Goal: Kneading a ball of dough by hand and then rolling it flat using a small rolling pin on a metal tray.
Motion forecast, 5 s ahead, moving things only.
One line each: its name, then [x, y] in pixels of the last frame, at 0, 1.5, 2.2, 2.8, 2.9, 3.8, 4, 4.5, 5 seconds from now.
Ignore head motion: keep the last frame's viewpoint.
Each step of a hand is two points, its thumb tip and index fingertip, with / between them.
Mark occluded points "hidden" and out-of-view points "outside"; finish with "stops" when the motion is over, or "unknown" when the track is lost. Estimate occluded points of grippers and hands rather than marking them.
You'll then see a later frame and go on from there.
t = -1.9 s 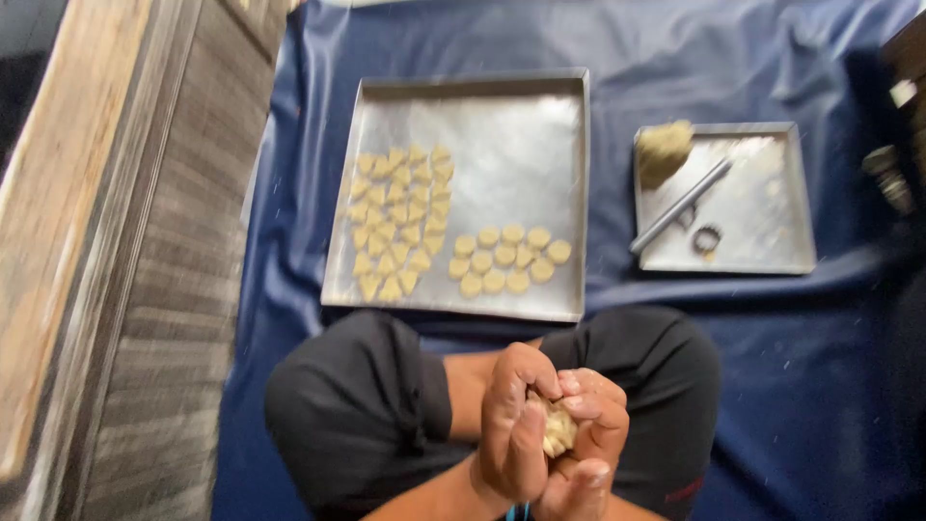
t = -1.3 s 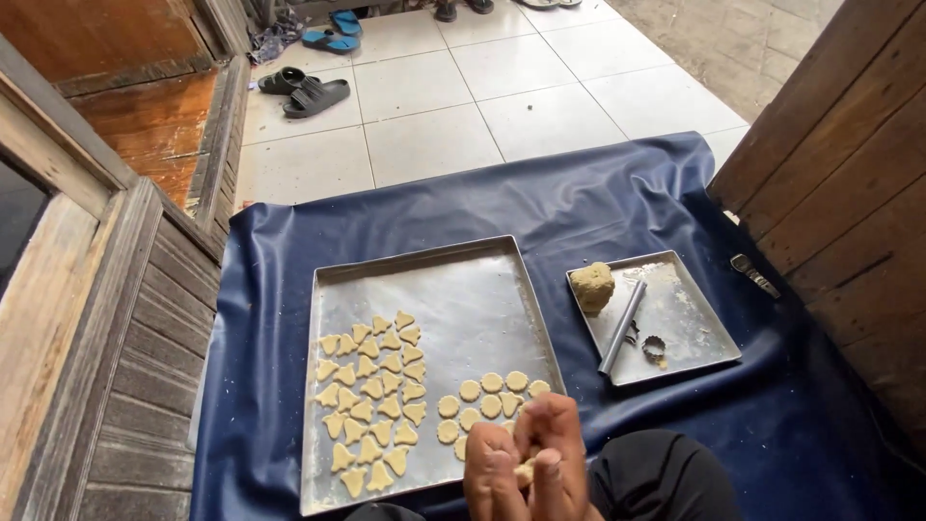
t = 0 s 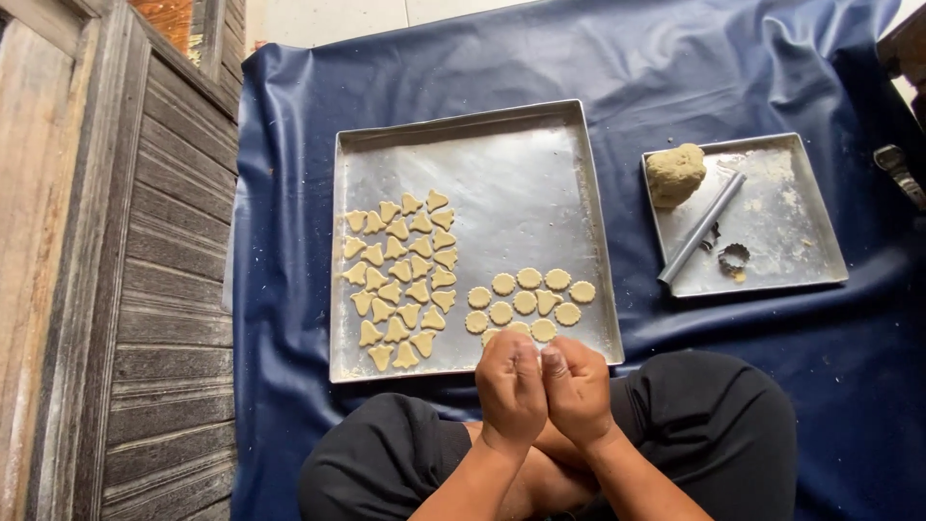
small dough ball: [540, 352] [377, 331] [534, 367] [542, 327] [542, 325] [495, 309] [484, 295] [389, 294] [346, 311]
left hand: [532, 347]/[537, 362] [303, 312]/[348, 332] [504, 318]/[519, 360] [509, 294]/[539, 338] [510, 300]/[533, 326] [492, 337]/[480, 294] [475, 319]/[463, 299] [381, 289]/[370, 262] [288, 297]/[342, 289]
right hand: [544, 354]/[548, 377] [590, 280]/[558, 281] [564, 322]/[531, 354] [568, 299]/[549, 309] [557, 299]/[546, 322] [504, 318]/[513, 311] [488, 305]/[508, 304] [417, 306]/[416, 289] [345, 347]/[334, 296]

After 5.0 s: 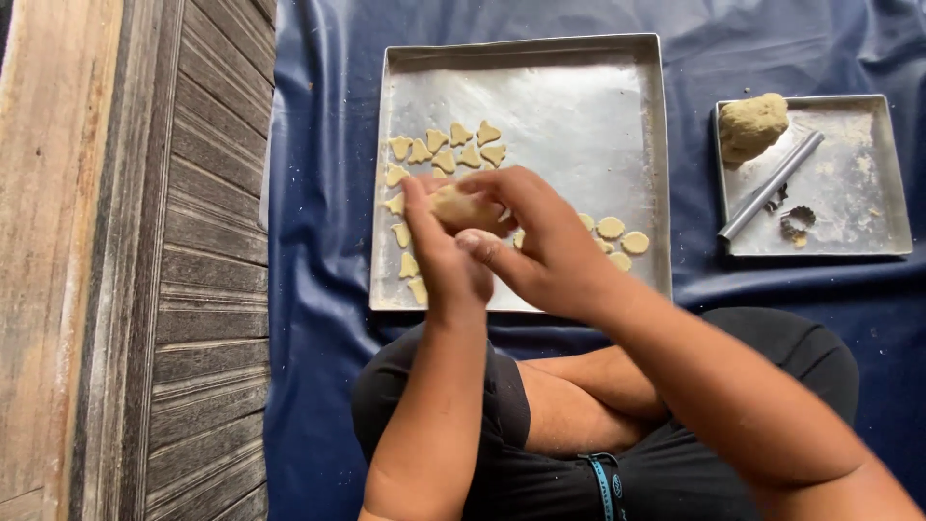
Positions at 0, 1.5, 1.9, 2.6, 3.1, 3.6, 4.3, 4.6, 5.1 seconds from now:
small dough ball: [466, 208] hidden [612, 263] [480, 211] [421, 203] [374, 206] [365, 215] [372, 211] [380, 213]
large metal tray with cut cookies: [521, 174] [521, 174] [521, 174] [528, 172] [517, 169] [498, 154] [513, 154] [524, 140] [493, 142]
left hand: [403, 190]/[454, 188] [645, 238]/[626, 263] [588, 214]/[602, 249] [443, 174]/[462, 188] [398, 187]/[398, 198] [353, 197]/[351, 194] [340, 208]/[338, 202] [346, 205]/[344, 200] [356, 208]/[349, 201]
right hand: [470, 243]/[463, 188] [655, 225]/[651, 236] [628, 242]/[608, 239] [647, 242]/[676, 231] [651, 261]/[653, 256] [562, 275]/[602, 266] [622, 223]/[622, 216] [609, 238]/[608, 229] [471, 270]/[480, 261]

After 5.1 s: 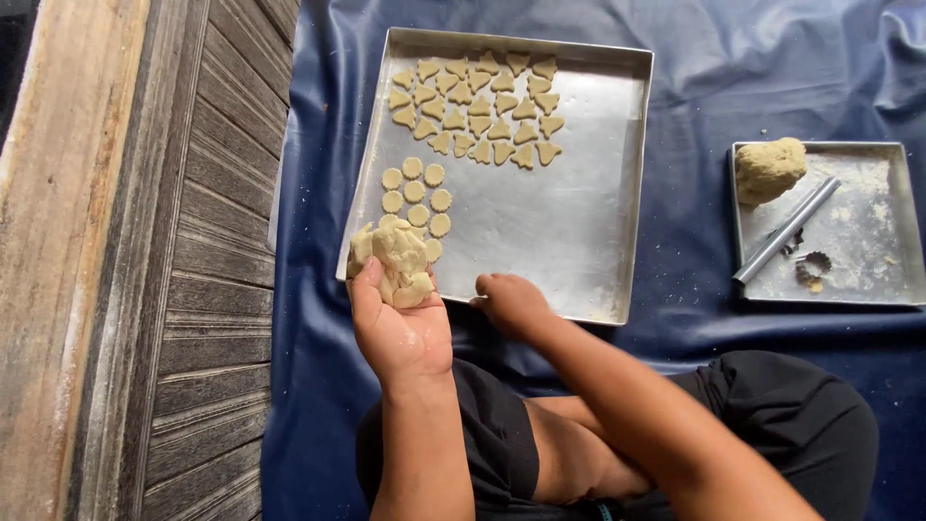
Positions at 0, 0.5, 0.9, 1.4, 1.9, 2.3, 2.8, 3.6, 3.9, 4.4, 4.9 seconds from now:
small dough ball: [392, 260] [367, 261] [385, 263] [392, 274] [413, 287] [437, 271] [595, 303] [603, 311] [608, 311] [602, 299] [608, 291]
large metal tray with cut cookies: [505, 168] [495, 168] [523, 163] [544, 184] [537, 182] [542, 193] [551, 195] stops
left hand: [367, 256]/[359, 245] [342, 256]/[335, 244] [357, 258]/[351, 246] [354, 268]/[357, 247] [371, 271]/[368, 263] [383, 242]/[403, 242] [573, 264]/[574, 288] [562, 261]/[584, 290] [565, 259]/[598, 286] [596, 268]/[586, 278] [611, 276]/[601, 280]
right hand: [476, 305]/[486, 294] [624, 244]/[622, 236] [593, 310]/[601, 290] [490, 343]/[508, 329] [545, 334]/[551, 321] [526, 339]/[533, 332] [653, 279]/[594, 278] [603, 299]/[599, 293] [620, 283]/[610, 279] [699, 186]/[733, 159] [748, 169]/[788, 136]

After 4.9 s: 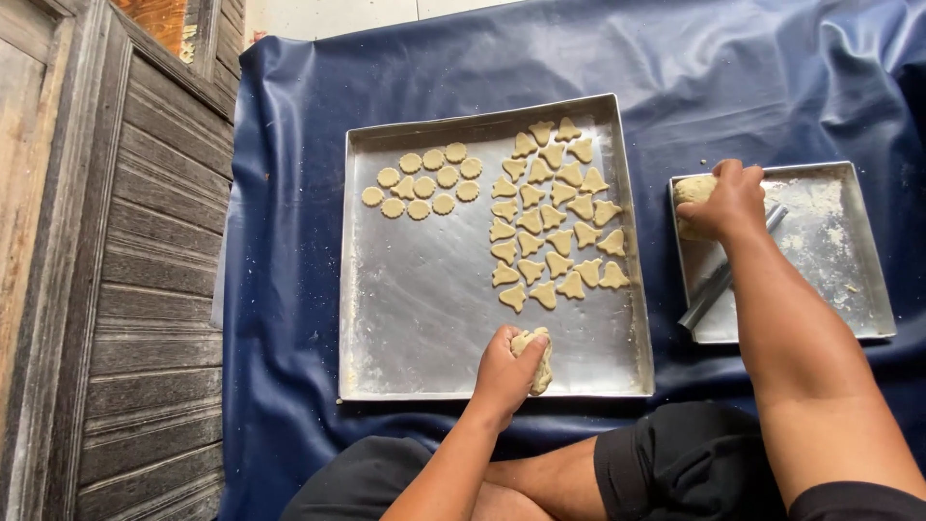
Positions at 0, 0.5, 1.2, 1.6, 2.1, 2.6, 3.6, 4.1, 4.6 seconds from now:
small dough ball: [534, 359] [515, 362] hidden hidden hidden hidden [461, 466] stops
large dough lump: [700, 198] [727, 192] [698, 231] [541, 386] [570, 390] [575, 392] [582, 439] [587, 454] [583, 423]
left hand: [539, 341]/[534, 343] [514, 345]/[505, 346] [537, 337]/[516, 311] [533, 358]/[514, 366] [548, 351]/[526, 389] [503, 347]/[521, 352] [589, 420]/[549, 420] [544, 394]/[544, 435] [522, 374]/[549, 356]
right hand: [686, 211]/[720, 176] [731, 193]/[753, 174] [715, 225]/[741, 212] [555, 377]/[587, 344] [571, 355]/[570, 337] [607, 329]/[598, 338] [592, 393]/[580, 388] [632, 372]/[605, 400] [651, 371]/[602, 355]

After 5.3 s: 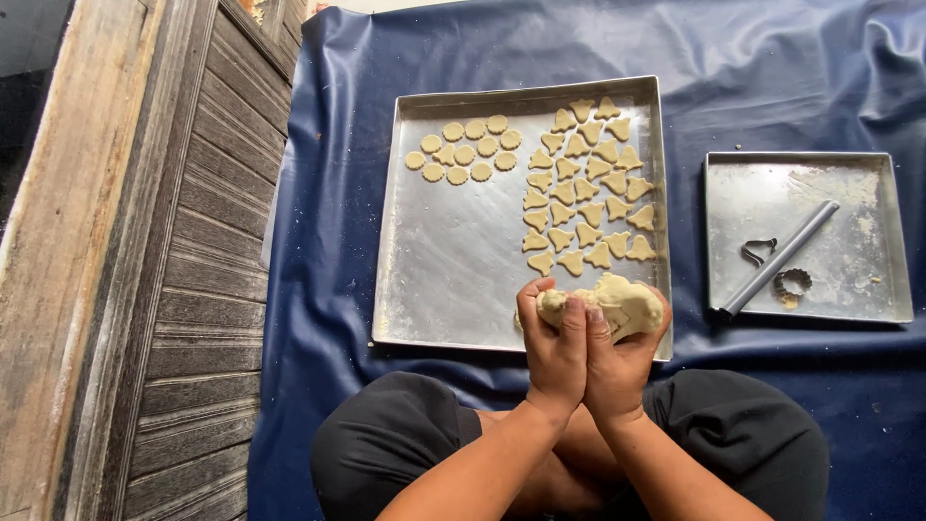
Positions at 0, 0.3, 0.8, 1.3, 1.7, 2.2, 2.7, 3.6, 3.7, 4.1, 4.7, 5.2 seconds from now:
large dough lump: [611, 307] [599, 327] [611, 320] [612, 324] [675, 313] [727, 245] [755, 175] stops
medium dough chunk: hidden hidden hidden hidden [523, 317] [493, 275] [520, 289] [525, 348] [510, 348] [510, 270] [563, 276] [646, 354]
small dough scrap: hidden hidden hidden hidden hidden hidden hidden [704, 308] [753, 278] [786, 179] hidden hidden
left hand: [578, 301]/[552, 283] [553, 291]/[552, 300] [554, 285]/[563, 302] [539, 287]/[559, 299] [474, 272]/[514, 284] [436, 241]/[476, 251] [459, 253]/[497, 264] [454, 294]/[506, 321] [446, 300]/[490, 324] [464, 256]/[495, 243] [568, 296]/[559, 259] [631, 406]/[635, 341]
right hand: [591, 309]/[644, 287] [556, 334]/[628, 300] [609, 328]/[621, 275] [657, 315]/[636, 282] [702, 313]/[653, 279] [735, 232]/[727, 228] [728, 188]/[766, 177] [800, 253]/[740, 293] [868, 227]/[794, 257] [817, 176]/[836, 155] [615, 228]/[605, 213] [694, 298]/[671, 334]

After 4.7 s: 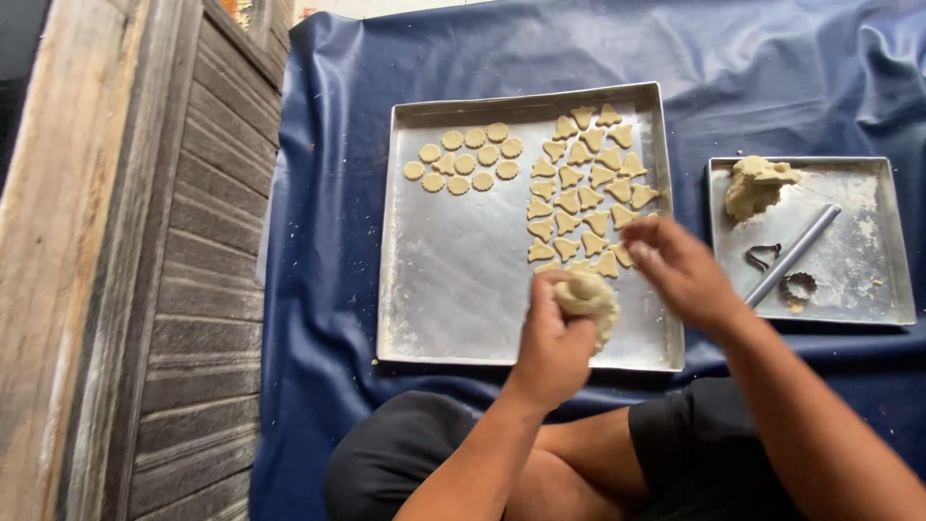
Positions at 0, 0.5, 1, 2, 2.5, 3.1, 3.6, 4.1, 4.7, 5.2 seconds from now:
medium dough chunk: [586, 304] [675, 386] [666, 384] [636, 354] [633, 358] [630, 362] [637, 366] hidden hidden [601, 352]
left hand: [591, 325]/[580, 286] [667, 446]/[665, 374] [634, 362]/[637, 383] [642, 332]/[625, 340] [644, 356]/[614, 361] [581, 341]/[589, 338] [621, 347]/[611, 378] [642, 361]/[619, 386] [626, 348]/[613, 376] [567, 319]/[597, 331]
right hand: [635, 250]/[622, 233] [722, 325]/[696, 360] [717, 345]/[674, 356] [671, 315]/[646, 348] [668, 340]/[626, 363] [686, 312]/[649, 331] [666, 343]/[623, 374] [670, 336]/[639, 373] [644, 325]/[620, 368] [629, 325]/[611, 347]

